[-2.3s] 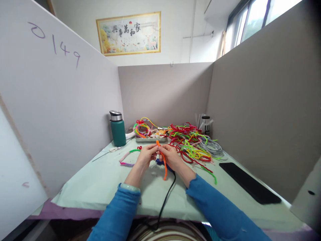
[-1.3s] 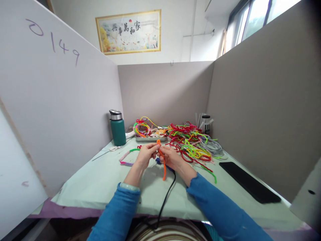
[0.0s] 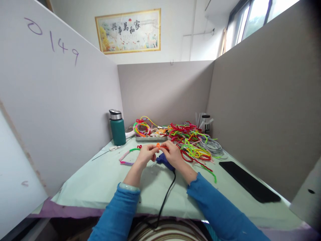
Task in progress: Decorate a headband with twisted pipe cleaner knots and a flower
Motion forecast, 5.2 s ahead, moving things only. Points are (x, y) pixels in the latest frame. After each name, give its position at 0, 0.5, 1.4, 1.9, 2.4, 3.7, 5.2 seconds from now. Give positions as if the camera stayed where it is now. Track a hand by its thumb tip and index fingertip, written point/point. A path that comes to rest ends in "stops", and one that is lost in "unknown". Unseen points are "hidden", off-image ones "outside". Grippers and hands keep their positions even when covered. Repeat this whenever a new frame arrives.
right hand: (162, 148)/(161, 149) (162, 147)/(160, 149) (162, 147)/(162, 146) (164, 145)/(162, 146) (164, 146)/(161, 147) (162, 145)/(161, 145) (155, 150)/(156, 153)

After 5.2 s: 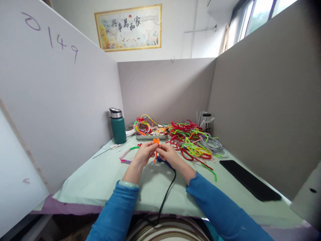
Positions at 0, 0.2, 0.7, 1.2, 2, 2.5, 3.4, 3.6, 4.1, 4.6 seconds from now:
right hand: (156, 149)/(156, 151) (157, 150)/(159, 153) (159, 146)/(160, 147) (161, 144)/(162, 146) (164, 144)/(163, 142) (164, 143)/(162, 145) (162, 143)/(163, 144) (162, 143)/(163, 144) (162, 142)/(162, 144) (160, 144)/(160, 145)

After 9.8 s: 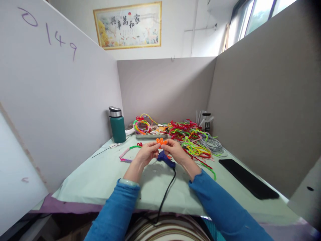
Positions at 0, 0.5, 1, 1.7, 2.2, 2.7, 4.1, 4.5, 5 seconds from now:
right hand: (162, 145)/(164, 147) (163, 143)/(163, 147) (161, 144)/(163, 147) (161, 145)/(162, 145) (161, 144)/(161, 145) (161, 144)/(162, 146) (156, 148)/(157, 153) (160, 148)/(158, 153) (161, 143)/(161, 143)

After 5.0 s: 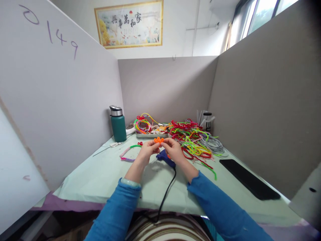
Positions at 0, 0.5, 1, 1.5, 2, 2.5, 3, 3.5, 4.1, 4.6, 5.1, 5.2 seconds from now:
left hand: (162, 144)/(161, 145) (163, 146)/(162, 148) (160, 140)/(160, 143) (162, 144)/(161, 145) (162, 144)/(161, 145) (163, 144)/(161, 146) (162, 144)/(161, 147) (163, 144)/(161, 148) (164, 145)/(162, 150) (162, 149)/(162, 153) (162, 144)/(160, 148) (163, 143)/(161, 148)

